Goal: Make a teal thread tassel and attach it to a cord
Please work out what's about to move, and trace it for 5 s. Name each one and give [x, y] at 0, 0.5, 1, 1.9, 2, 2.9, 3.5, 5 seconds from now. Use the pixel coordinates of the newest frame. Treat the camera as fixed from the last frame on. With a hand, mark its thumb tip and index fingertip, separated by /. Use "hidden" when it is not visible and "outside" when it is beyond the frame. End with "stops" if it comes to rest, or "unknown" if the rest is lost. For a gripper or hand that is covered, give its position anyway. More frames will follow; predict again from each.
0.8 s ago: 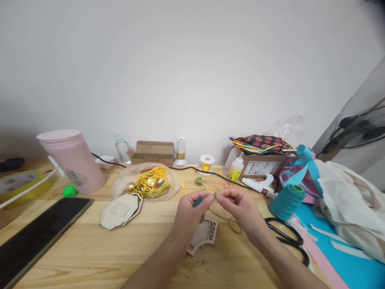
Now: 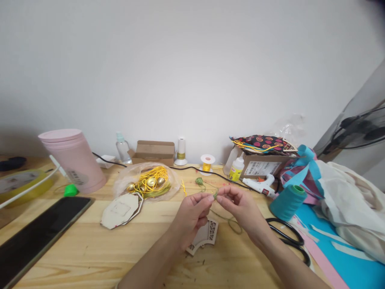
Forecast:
teal thread tassel: [203, 206] [207, 217] [206, 209] [206, 217] [206, 217] [205, 216] [206, 216] [208, 207]
left hand: [215, 197]/[210, 206] [218, 199]/[217, 196] [216, 200]/[218, 201] [217, 198]/[218, 200] [216, 197]/[217, 200] [216, 196]/[217, 199] [216, 196]/[218, 202] [211, 194]/[213, 196]
right hand: [216, 196]/[217, 196] [218, 197]/[220, 197] [218, 198]/[219, 201] [217, 198]/[219, 200] [218, 197]/[218, 199] [222, 197]/[218, 198] [226, 196]/[223, 203] [222, 193]/[220, 198]

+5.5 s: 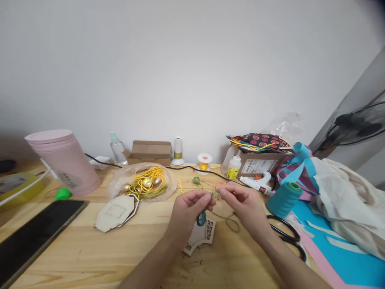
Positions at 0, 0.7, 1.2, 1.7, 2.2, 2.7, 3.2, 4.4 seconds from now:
teal thread tassel: [203, 214] [203, 218] [204, 218] [204, 217] [204, 216] [203, 215] [205, 208] [199, 204]
left hand: [211, 195]/[214, 198] [214, 198]/[217, 200] [214, 200]/[215, 195] [215, 200]/[214, 201] [215, 200]/[214, 200] [212, 200]/[212, 200] [203, 188]/[213, 198] [214, 199]/[216, 204]
right hand: [221, 190]/[216, 194] [219, 194]/[218, 199] [217, 191]/[219, 198] [216, 193]/[219, 200] [216, 193]/[222, 203] [217, 193]/[224, 204] [214, 191]/[217, 199] [213, 192]/[214, 195]

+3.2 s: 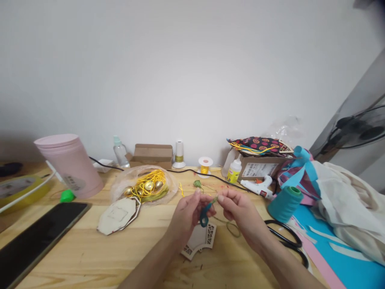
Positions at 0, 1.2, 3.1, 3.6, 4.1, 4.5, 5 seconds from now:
black scissors: [280, 237] [280, 237] [319, 247] [262, 239] [253, 243] [249, 241] [249, 241]
olive green cord: [220, 219] [221, 218] [231, 223] [230, 228] [224, 206] stops
left hand: [204, 191]/[214, 202] [215, 203]/[217, 208] [218, 210]/[219, 212] [218, 213]/[221, 215] [214, 214]/[220, 216] [213, 213]/[219, 216] [216, 213]/[215, 221]
right hand: [215, 195]/[218, 203] [214, 195]/[215, 198] [296, 229]/[282, 232] [246, 237]/[246, 221] [239, 232]/[239, 220] [236, 231]/[237, 219] [237, 230]/[239, 222]

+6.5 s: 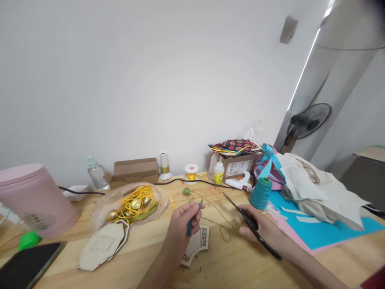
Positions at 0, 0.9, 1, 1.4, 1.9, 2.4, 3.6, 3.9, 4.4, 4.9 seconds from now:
teal thread tassel: [191, 222] [194, 210] [194, 211] [198, 220] [199, 217] [206, 196] [198, 204] [204, 209] [208, 215] [210, 215]
black scissors: [254, 228] [253, 220] [253, 220] [253, 220] [253, 220] [253, 220] [261, 240] [249, 247] [249, 246] [250, 240]
left hand: [200, 204]/[204, 209] [197, 203]/[193, 214] [196, 203]/[191, 215] [205, 206]/[205, 213] [202, 203]/[206, 213] [197, 199]/[200, 202] [197, 201]/[203, 209] [203, 204]/[209, 216] [208, 209]/[213, 224] [204, 204]/[214, 222]
right hand: [239, 227]/[235, 211] [203, 197]/[196, 201] [206, 195]/[196, 200] [204, 199]/[205, 210] [204, 200]/[203, 209] [214, 190]/[211, 187] [261, 238]/[242, 231] [249, 236]/[227, 245] [246, 234]/[228, 246] [245, 227]/[226, 238]

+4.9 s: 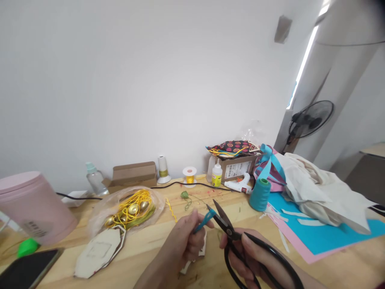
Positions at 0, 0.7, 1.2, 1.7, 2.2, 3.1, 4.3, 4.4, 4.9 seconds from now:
teal thread tassel: [205, 220] [216, 216] [209, 210] [218, 209] [206, 201] [198, 209] [203, 232] [202, 224] [201, 221]
black scissors: [243, 246] [252, 251] [255, 237] [261, 239] stops
left hand: [199, 209]/[209, 227] [208, 216]/[209, 239] [201, 213]/[209, 221] [212, 220]/[216, 219] [199, 211]/[196, 204] [191, 206]/[192, 208] [208, 217]/[211, 226] [206, 223]/[210, 226] [196, 208]/[208, 218]
right hand: [240, 233]/[221, 244] [249, 236]/[234, 246] [255, 236]/[244, 222] [207, 205]/[201, 209] [199, 198]/[196, 197] [206, 202]/[200, 194] [201, 207]/[203, 224] [206, 202]/[205, 210] [204, 204]/[202, 211]

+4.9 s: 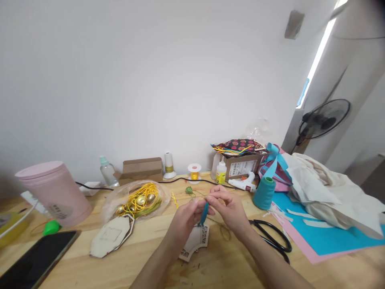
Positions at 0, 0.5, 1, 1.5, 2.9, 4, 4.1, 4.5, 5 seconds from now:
teal thread tassel: [205, 213] [211, 201] [212, 204] [205, 216] [192, 207] [208, 211] [213, 201] [221, 194] [187, 200]
left hand: [201, 200]/[212, 211] [189, 193]/[194, 194] [206, 207]/[203, 224] [208, 205]/[213, 219] [194, 197]/[196, 195] [210, 210]/[215, 221] [207, 208]/[214, 217] [200, 202]/[208, 212] [199, 201]/[201, 202]
right hand: [208, 198]/[206, 204] [220, 186]/[217, 190] [223, 184]/[220, 188] [208, 199]/[206, 203] [198, 227]/[190, 232] [213, 193]/[213, 192] [220, 187]/[219, 186] [232, 180]/[231, 178] [206, 205]/[203, 203]

